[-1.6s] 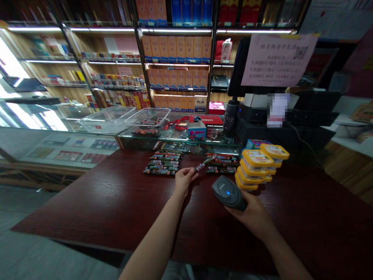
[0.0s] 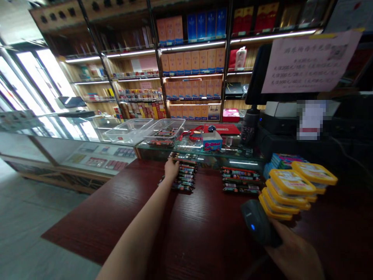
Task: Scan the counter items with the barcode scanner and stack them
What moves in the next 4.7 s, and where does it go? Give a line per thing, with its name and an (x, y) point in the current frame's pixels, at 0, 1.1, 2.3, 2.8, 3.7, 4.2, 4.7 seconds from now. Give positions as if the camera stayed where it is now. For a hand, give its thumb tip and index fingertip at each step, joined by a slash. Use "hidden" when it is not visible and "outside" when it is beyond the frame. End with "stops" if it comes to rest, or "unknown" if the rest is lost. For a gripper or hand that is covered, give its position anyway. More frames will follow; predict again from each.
wrapped snack stick: (241, 190) (244, 191) (224, 183) (205, 175) (184, 165) hidden hidden
wrapped snack stick: hidden hidden (243, 187) (243, 187) (243, 187) (243, 187) (235, 181)
left hand: (179, 162)/(179, 160) (232, 194)/(234, 188) (213, 185)/(214, 192) (194, 168)/(191, 170) (176, 166)/(177, 163) (232, 184)/(235, 179) (226, 190)/(226, 184)
right hand: (267, 236)/(265, 221) (271, 234)/(268, 221) (261, 237)/(257, 221) (270, 238)/(265, 222) stops

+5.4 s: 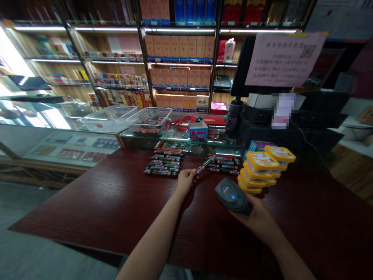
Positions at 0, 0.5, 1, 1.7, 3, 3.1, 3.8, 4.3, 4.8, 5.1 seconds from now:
wrapped snack stick: (203, 166) (203, 167) (191, 153) (169, 154) hidden hidden hidden hidden hidden hidden
wrapped snack stick: (224, 170) (224, 170) (224, 170) (224, 170) (217, 174) (213, 175) (199, 167) (199, 168) (185, 168) (161, 179)
left hand: (197, 168)/(198, 178) (197, 169)/(198, 178) (181, 159)/(183, 155) (157, 158)/(160, 154) (205, 176)/(207, 175) (202, 178)/(203, 176) (194, 172)/(193, 168) (194, 172)/(193, 169) (167, 160)/(168, 164) (144, 171)/(146, 175)
right hand: (231, 208)/(229, 198) (234, 207)/(233, 195) (241, 205)/(239, 195) (241, 206)/(238, 197) (241, 205)/(239, 198) (240, 206)/(238, 199) (228, 209)/(227, 198) (231, 208)/(229, 198) (241, 205)/(241, 194) (240, 205)/(241, 197)

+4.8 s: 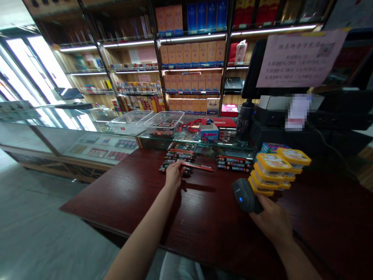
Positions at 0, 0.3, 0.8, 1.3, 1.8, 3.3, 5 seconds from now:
wrapped snack stick: (197, 166) (175, 175) (177, 176) (173, 174) stops
wrapped snack stick: (233, 169) (233, 169) (233, 169) (233, 169) (233, 169) (217, 167) hidden
left hand: (181, 159)/(181, 163) (160, 168)/(162, 171) (173, 177)/(177, 174) (190, 176)/(191, 170) (224, 165)/(226, 161) (209, 177)/(208, 174) (222, 168)/(225, 163)
right hand: (251, 204)/(252, 194) (250, 205)/(252, 197) (251, 206)/(251, 198) (251, 206)/(251, 197) (250, 206)/(248, 197) (242, 205)/(241, 195) (249, 204)/(248, 197)

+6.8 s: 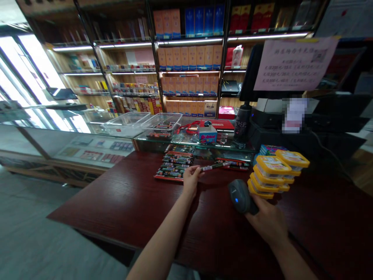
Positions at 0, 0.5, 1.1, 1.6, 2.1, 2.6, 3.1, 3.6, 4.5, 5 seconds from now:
gray barcode scanner: (242, 197) (242, 199) (242, 199) (242, 197) (241, 196) (242, 196) (244, 195) (250, 189) (247, 198) (245, 198)
wrapped snack stick: (213, 166) (176, 161) (177, 163) hidden hidden hidden hidden hidden hidden hidden
wrapped snack stick: hidden hidden hidden hidden (236, 161) (226, 156) (214, 165) (214, 166) (215, 168) (176, 164)
left hand: (201, 167)/(199, 167) (163, 154)/(162, 159) (174, 171)/(174, 165) (201, 166)/(202, 160) (222, 161)/(224, 162) (216, 165)/(218, 162) (209, 170)/(211, 173) (208, 173)/(211, 170) (201, 166)/(202, 163) (162, 161)/(160, 162)
right hand: (247, 205)/(247, 196) (248, 207)/(248, 199) (249, 208)/(247, 199) (249, 205)/(249, 198) (249, 206)/(246, 198) (250, 206)/(248, 198) (246, 205)/(246, 196) (248, 199)/(247, 188) (252, 207)/(252, 196) (250, 206)/(250, 197)

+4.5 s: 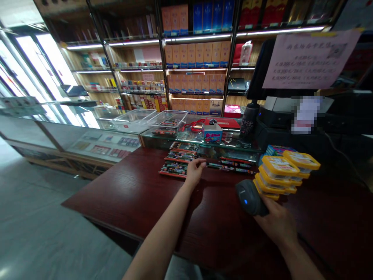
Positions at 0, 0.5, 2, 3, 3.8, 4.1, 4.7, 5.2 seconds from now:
wrapped snack stick: (219, 166) (181, 161) hidden hidden hidden hidden hidden hidden
wrapped snack stick: (238, 170) (238, 170) (237, 166) (214, 162) (203, 160) (179, 165) (179, 167) hidden
left hand: (205, 164)/(206, 161) (167, 157)/(165, 158) (223, 170)/(226, 168) (209, 166)/(208, 165) (187, 155)/(190, 156) (161, 159)/(164, 161) (166, 162)/(160, 162) (195, 160)/(194, 154)
right hand: (256, 206)/(256, 196) (254, 206)/(254, 197) (254, 204)/(253, 195) (243, 206)/(242, 196) (251, 205)/(251, 196) stops

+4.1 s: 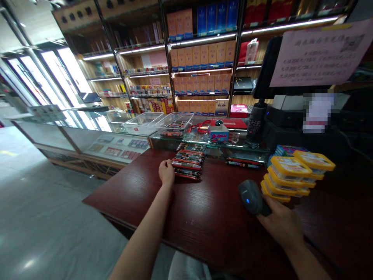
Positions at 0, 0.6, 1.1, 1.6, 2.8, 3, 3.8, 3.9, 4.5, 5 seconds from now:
wrapped snack stick: hidden (243, 164) (243, 164) (246, 162) (223, 164) (222, 164) (222, 174) (216, 168) (183, 183) (185, 181)
left hand: (169, 159)/(172, 162) (174, 162)/(169, 163) (202, 160)/(201, 154) (231, 160)/(234, 157) (216, 171)/(218, 175) (215, 171)/(217, 177) (210, 165)/(210, 164) (201, 161)/(202, 163) (170, 175)/(167, 174) (179, 181)/(178, 175)
right hand: (259, 206)/(259, 197) (260, 207)/(259, 199) (261, 206)/(259, 197) (260, 206)/(256, 196) (253, 208)/(251, 196) (251, 209)/(249, 196) (261, 207)/(260, 197) stops

